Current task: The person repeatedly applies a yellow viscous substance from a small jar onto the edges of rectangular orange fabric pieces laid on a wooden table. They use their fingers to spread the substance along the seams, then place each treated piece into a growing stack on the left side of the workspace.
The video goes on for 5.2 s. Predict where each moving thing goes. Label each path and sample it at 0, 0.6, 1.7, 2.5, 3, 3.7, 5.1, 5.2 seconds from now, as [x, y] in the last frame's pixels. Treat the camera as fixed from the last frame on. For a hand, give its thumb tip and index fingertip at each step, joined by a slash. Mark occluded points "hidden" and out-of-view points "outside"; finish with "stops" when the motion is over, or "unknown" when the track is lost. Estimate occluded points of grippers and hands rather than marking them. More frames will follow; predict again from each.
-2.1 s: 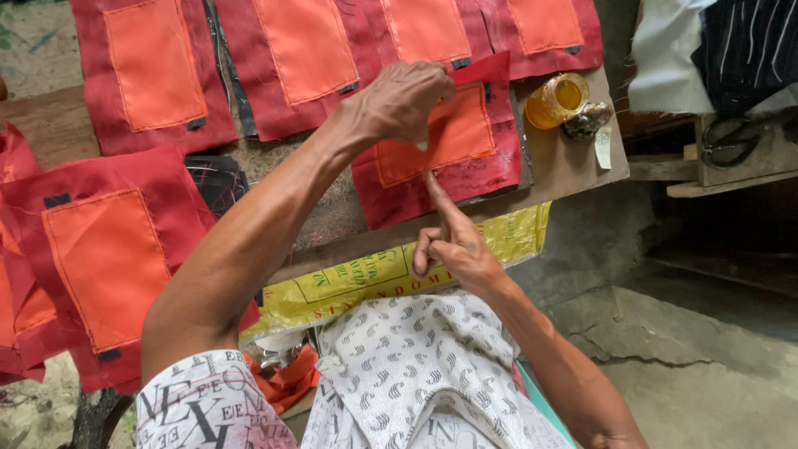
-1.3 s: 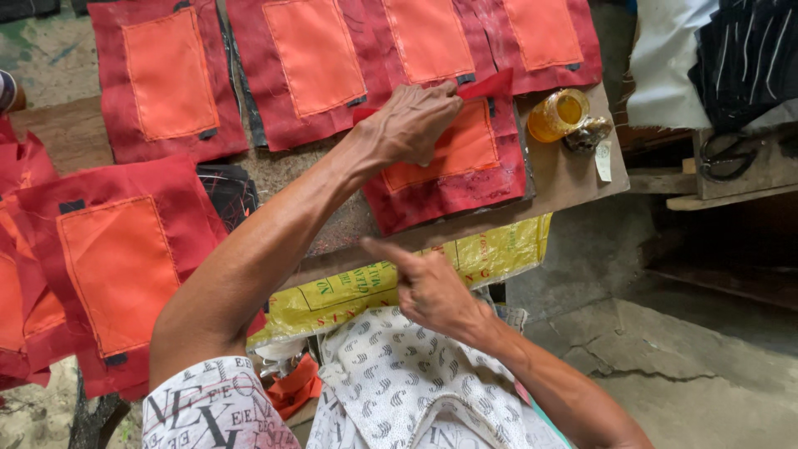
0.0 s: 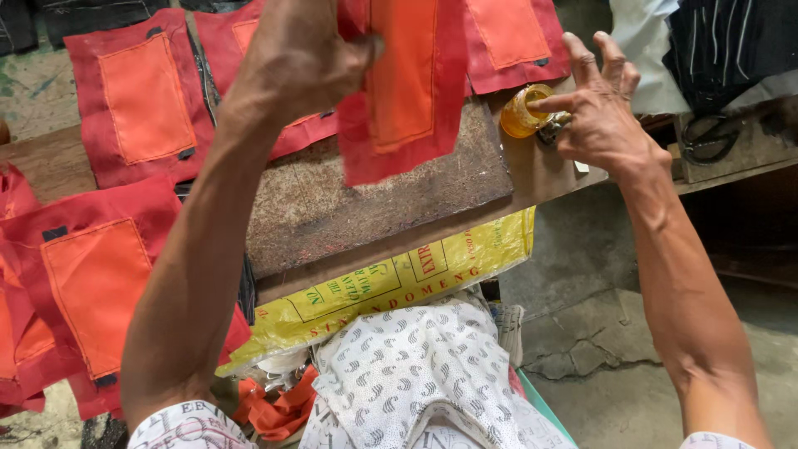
red fabric piece with orange patch: [401, 69] [445, 104] [415, 128] [465, 123] [422, 122] [416, 125] stops
left hand: [364, 42]/[359, 33] [445, 146]/[428, 42] [390, 153]/[393, 84] [446, 153]/[425, 74] [401, 164]/[389, 82] [390, 164]/[384, 86] [397, 118]/[392, 74] [395, 103]/[392, 59]
right hand: [570, 143]/[533, 113] [590, 129]/[561, 99] [580, 165]/[586, 118] [599, 174]/[645, 115] [487, 254]/[489, 185] [440, 274]/[425, 204] [430, 257]/[390, 205] [428, 259]/[393, 205]

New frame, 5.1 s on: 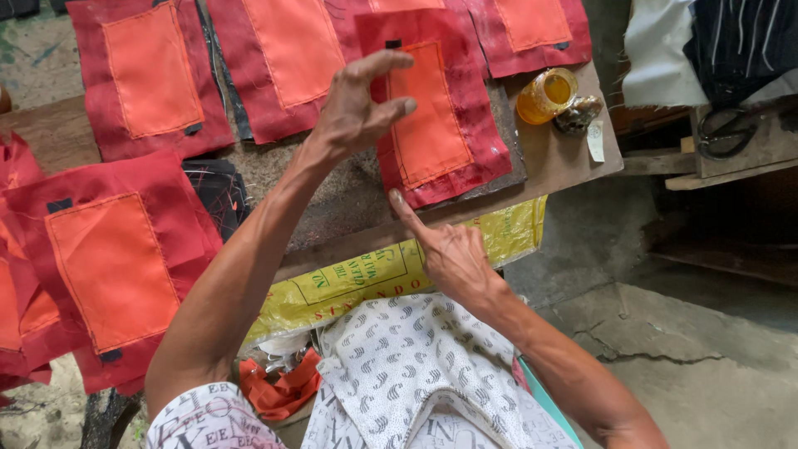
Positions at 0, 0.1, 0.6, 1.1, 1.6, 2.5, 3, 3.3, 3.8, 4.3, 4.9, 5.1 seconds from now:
red fabric piece with orange patch: [428, 112] [425, 113] [428, 114] [426, 114] [430, 114] [454, 87] [480, 58] [452, 106] [427, 145] stops
left hand: [411, 104]/[408, 59] [411, 88]/[409, 43] [413, 56]/[396, 29] [402, 36]/[442, 20] [412, 48]/[434, 44] unknown
right hand: [438, 247]/[400, 193] [437, 250]/[404, 194] [476, 226]/[445, 183] [521, 233]/[487, 175] [473, 249]/[438, 196] [472, 279]/[433, 272] [581, 128]/[552, 98] [592, 109]/[571, 85] [618, 131]/[589, 121] [492, 245]/[495, 177] [415, 270]/[394, 211] [407, 279]/[373, 220]

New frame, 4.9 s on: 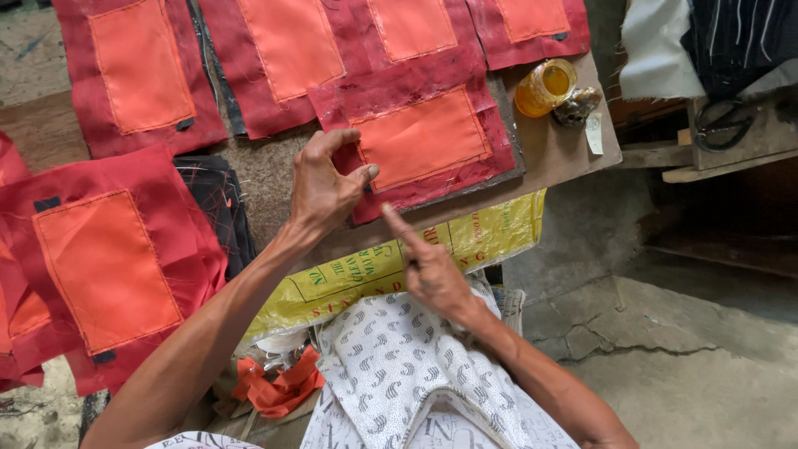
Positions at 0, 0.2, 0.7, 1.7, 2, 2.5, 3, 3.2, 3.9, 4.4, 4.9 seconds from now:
red fabric piece with orange patch: [419, 140] [419, 139] [420, 134] [422, 140] [424, 140] [423, 144] [421, 141] [430, 142] [426, 150] [436, 79] outside
left hand: [373, 172]/[355, 135] [371, 163]/[357, 136] [359, 138]/[336, 125] [389, 81]/[377, 23] [395, 78]/[382, 22] [377, 76]/[393, 41] [381, 81]/[420, 81] [416, 75]/[431, 69] [427, 101]/[434, 99] [405, 47]/[412, 42] outside
right hand: [413, 264]/[391, 205] [405, 273]/[370, 214] [408, 250]/[377, 194] [416, 244]/[374, 196] [437, 234]/[401, 185] [499, 221]/[482, 160] [501, 229]/[474, 183] [497, 228]/[474, 177] [448, 256]/[421, 200] [523, 186]/[560, 109] outside

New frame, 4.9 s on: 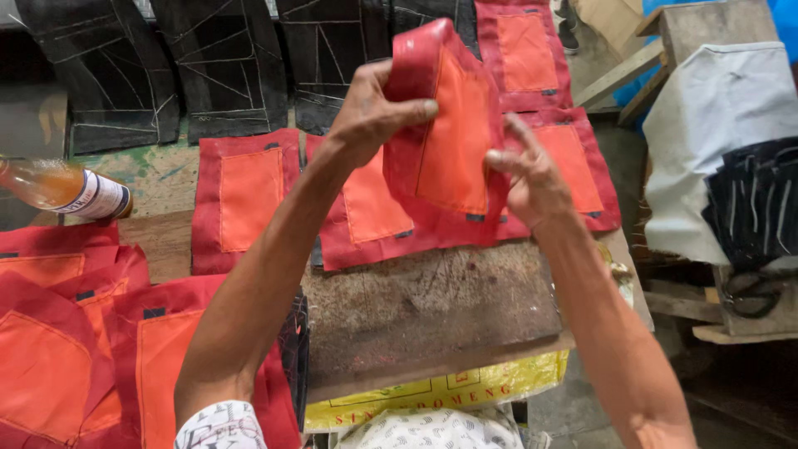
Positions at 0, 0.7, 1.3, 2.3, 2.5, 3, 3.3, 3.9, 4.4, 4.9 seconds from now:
red fabric piece with orange patch: [449, 131] [435, 14] [425, 12] [398, 84] [398, 84] [398, 84] [398, 84] [398, 84] [398, 84] hidden
red fabric piece with orange patch: [181, 368] [181, 368] [181, 368] [181, 368] [181, 368] [181, 368] [181, 368] [239, 336] [397, 255] [506, 258]
left hand: [436, 104]/[436, 82] [409, 5]/[387, 11] [406, 11]/[383, 10] [136, 174]/[141, 192] [101, 315]/[118, 354] outside outside outside [347, 371]/[345, 348] [487, 321]/[486, 292]
right hand: [498, 150]/[512, 105] [465, 33]/outside [463, 44]/outside [434, 82]/[432, 31] [398, 162]/[391, 124] [323, 396]/[301, 357] outside [207, 436]/[191, 374] [431, 331]/[451, 260] [539, 336]/[602, 286]

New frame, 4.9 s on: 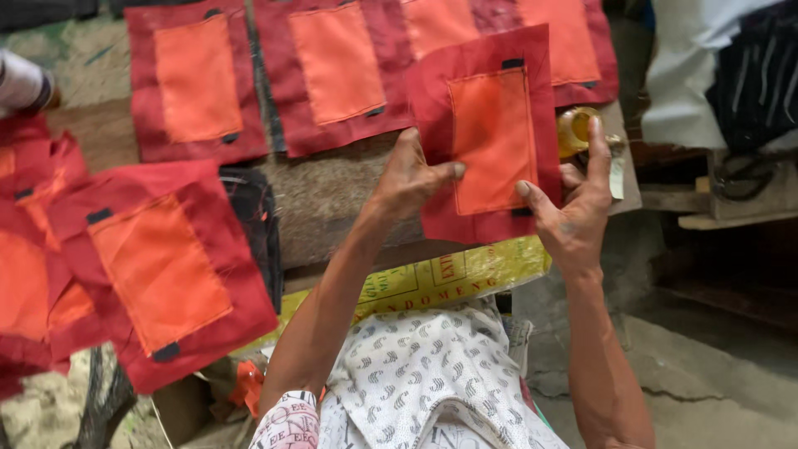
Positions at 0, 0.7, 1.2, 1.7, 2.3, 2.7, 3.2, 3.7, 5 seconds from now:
red fabric piece with orange patch: [491, 141] [467, 149] [465, 145] [462, 136] [457, 135] [456, 136] [464, 137] stops
left hand: [466, 170]/[466, 142] [477, 162]/[466, 159] [473, 201]/[459, 149] [463, 196]/[441, 115] [443, 190]/[447, 128] [448, 159]/[443, 120] [446, 89]/[458, 69] [454, 77]/[479, 74] [461, 86]/[491, 70]
right hand: [519, 182]/[590, 118] [614, 175]/[578, 144] [625, 171]/[606, 140] [537, 267]/[542, 204] [509, 267]/[519, 202] [472, 273]/[470, 207] [477, 255]/[475, 195] [513, 244]/[485, 206] [506, 270]/[518, 202]

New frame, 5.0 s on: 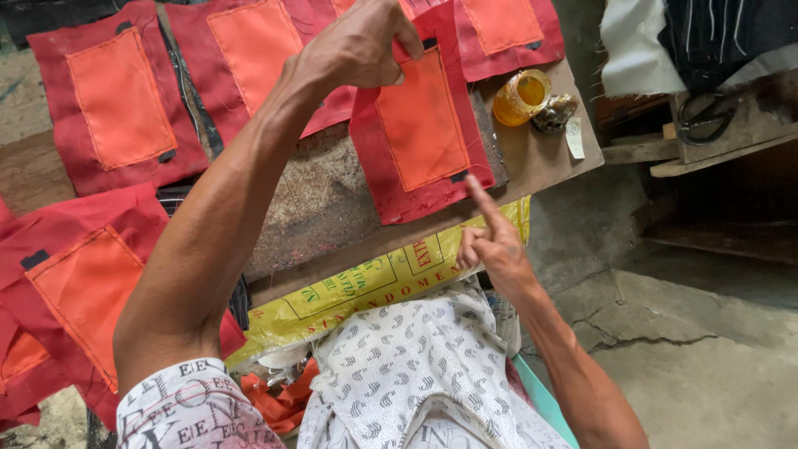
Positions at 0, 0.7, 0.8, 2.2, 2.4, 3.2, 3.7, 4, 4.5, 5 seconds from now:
red fabric piece with orange patch: [421, 118] [421, 115] [421, 118] [422, 122] [421, 121] [419, 121] [411, 123] [408, 92] [421, 94] [385, 159]
left hand: [386, 73]/[414, 49] [389, 69]/[415, 43] [392, 69]/[415, 45] [398, 59]/[426, 50] [400, 61]/[428, 43] [402, 60]/[432, 42] [400, 66]/[432, 53] [366, 90]/[397, 25] [380, 183]/[320, 51] [357, 217]/[315, 136]
right hand: [472, 254]/[472, 181] [421, 268]/[384, 207] [428, 273]/[391, 213] [542, 163]/[524, 146] [473, 234]/[469, 165] [450, 239]/[414, 188] [495, 236]/[459, 190] [577, 137]/[544, 113] [546, 96]/[533, 85] [591, 115]/[556, 108]

